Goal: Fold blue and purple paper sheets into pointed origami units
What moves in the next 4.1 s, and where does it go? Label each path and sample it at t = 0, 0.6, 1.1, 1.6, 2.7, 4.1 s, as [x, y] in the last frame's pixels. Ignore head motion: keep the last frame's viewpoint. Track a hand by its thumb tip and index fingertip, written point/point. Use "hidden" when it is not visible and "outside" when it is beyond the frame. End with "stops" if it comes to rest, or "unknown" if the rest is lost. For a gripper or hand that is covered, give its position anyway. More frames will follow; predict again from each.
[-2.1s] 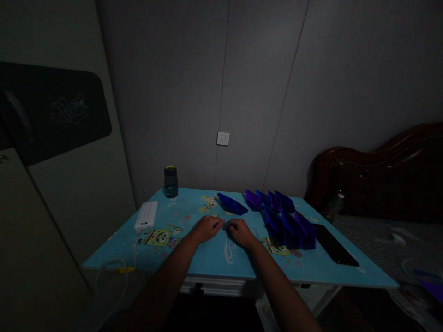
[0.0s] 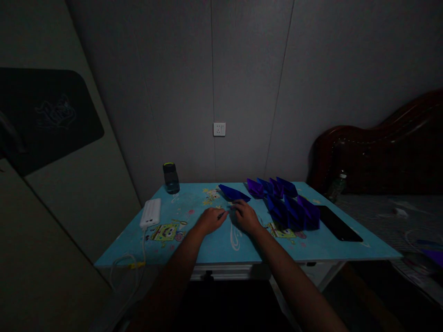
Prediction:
blue origami paper boat: [234, 194] [226, 187] [219, 201] [227, 203] [233, 204] [231, 203]
left hand: [227, 214]/[224, 221] [219, 200]/[221, 197] [218, 204]/[217, 197] [224, 204]/[221, 199] [223, 205]/[226, 192] [216, 199]/[216, 194]
right hand: [237, 211]/[229, 208] [236, 202]/[234, 200] [227, 210]/[226, 196] [231, 206]/[235, 192] unknown

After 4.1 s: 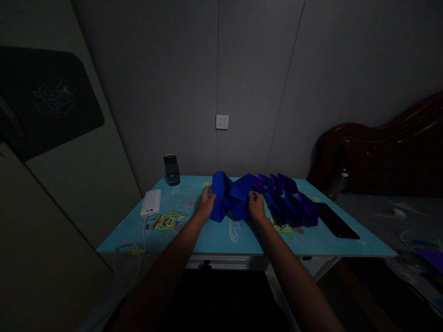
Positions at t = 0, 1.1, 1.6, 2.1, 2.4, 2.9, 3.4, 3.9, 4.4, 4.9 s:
blue origami paper boat: [231, 196] [217, 192] [223, 209] [223, 203] [221, 204] [217, 207] [218, 214] stops
purple origami paper boat: [257, 184] [257, 184] [257, 184] [257, 184] [257, 184] [257, 184] [257, 184] [253, 180] [223, 184] [233, 193]
left hand: [216, 192]/[217, 187] [190, 185]/[182, 177] [204, 218]/[201, 209] [213, 222]/[206, 211] [199, 219]/[196, 211] [217, 191]/[217, 186] [218, 192]/[213, 188] [227, 193]/[229, 192] [218, 189]/[217, 181] [224, 198]/[229, 194]
right hand: [249, 192]/[246, 193] [247, 191]/[248, 189] [255, 187]/[258, 185] [233, 205]/[235, 191] [230, 210]/[232, 194] [225, 213]/[224, 206] [231, 211]/[229, 201] [253, 189]/[250, 185] [225, 199]/[221, 198] [234, 196]/[235, 192]

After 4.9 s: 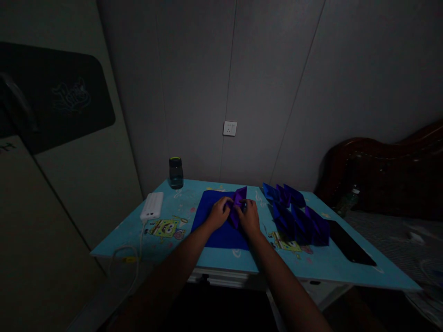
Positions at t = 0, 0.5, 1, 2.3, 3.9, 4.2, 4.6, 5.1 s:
purple origami paper boat: [237, 203] [234, 205] [227, 206] [235, 204] [220, 190] [221, 189] [231, 210] [215, 203]
left hand: [228, 207]/[234, 203] [227, 206]/[229, 204] [223, 209]/[223, 205] [228, 203]/[227, 197] [191, 180]/[191, 179] [192, 184]/[188, 181] [206, 207]/[208, 223] [208, 207]/[212, 212]
right hand: [238, 205]/[239, 202] [238, 206]/[240, 204] [229, 209]/[230, 204] [242, 202]/[239, 199] [248, 201]/[247, 201] [253, 197]/[253, 199] [263, 194]/[260, 194] [235, 214]/[238, 197]

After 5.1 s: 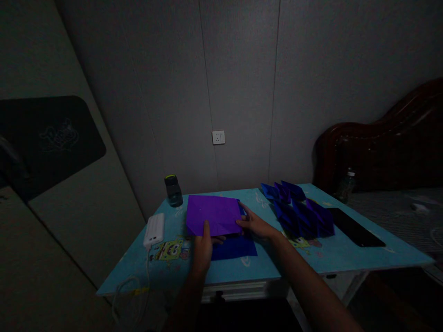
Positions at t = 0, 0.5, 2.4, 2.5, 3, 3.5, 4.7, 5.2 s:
purple origami paper boat: [214, 215] [228, 232] [231, 242] stops
blue origami paper boat: [287, 219] [287, 219] [292, 212] [291, 213] [257, 202] [226, 197] [236, 208] [232, 206]
left hand: [208, 220]/[214, 224] [203, 241]/[205, 237] unknown
right hand: [237, 222]/[237, 203] [253, 245]/[245, 235] [287, 228]/[289, 218] [294, 233]/[296, 225] [273, 226]/[275, 226] [224, 222]/[226, 215] [246, 209]/[243, 202] [242, 208]/[240, 206]

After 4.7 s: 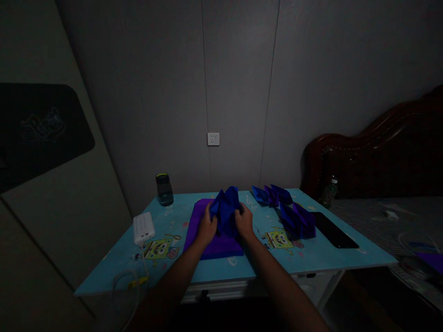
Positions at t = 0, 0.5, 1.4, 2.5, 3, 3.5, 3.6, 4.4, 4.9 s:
blue origami paper boat: [226, 209] [222, 207] [225, 210] [217, 203] [221, 213] [216, 225] [217, 225] [211, 225] [213, 227]
left hand: [216, 216]/[214, 203] [209, 217]/[206, 199] [206, 205]/[207, 203] [185, 219]/[166, 204] [194, 233]/[196, 224] [198, 233]/[196, 225] [198, 235]/[197, 226] [199, 209]/[201, 206] [205, 209]/[206, 203]
right hand: [236, 210]/[233, 203] [232, 208]/[230, 207] [247, 202]/[246, 201] [258, 197]/[255, 205] [257, 186]/[251, 184] [238, 231]/[238, 216] [239, 232]/[241, 215] [218, 246]/[217, 231] [214, 244]/[214, 231]

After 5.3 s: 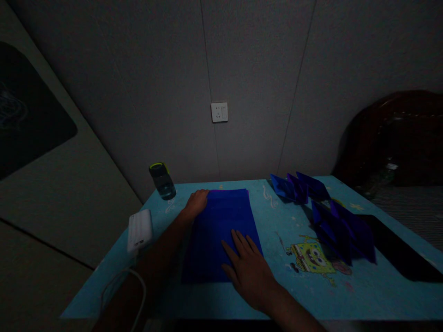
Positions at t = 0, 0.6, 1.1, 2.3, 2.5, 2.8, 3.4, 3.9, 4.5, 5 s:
blue origami paper boat: [221, 234] [221, 235] [217, 250] [218, 257] [215, 262] stops
lighter blue origami paper boat: [280, 187] [280, 187] [280, 187] [280, 187] [280, 187] [280, 187] [281, 187] [213, 200] [235, 213] [243, 216]
left hand: [207, 197]/[211, 192] [208, 196]/[210, 193] [200, 244]/[199, 232] [203, 255]/[199, 242] [229, 235]/[226, 219] [232, 228]/[225, 213] [229, 229]/[227, 216] [213, 214]/[209, 199] [231, 232]/[227, 206] [236, 235]/[239, 214]
right hand: [222, 265]/[222, 242] [223, 265]/[222, 241] [241, 230]/[245, 219] [248, 239]/[245, 224] [246, 240]/[244, 225] [273, 214]/[271, 203] [283, 198]/[286, 193] [221, 235]/[219, 231] [237, 222]/[239, 214] [241, 220]/[246, 210]

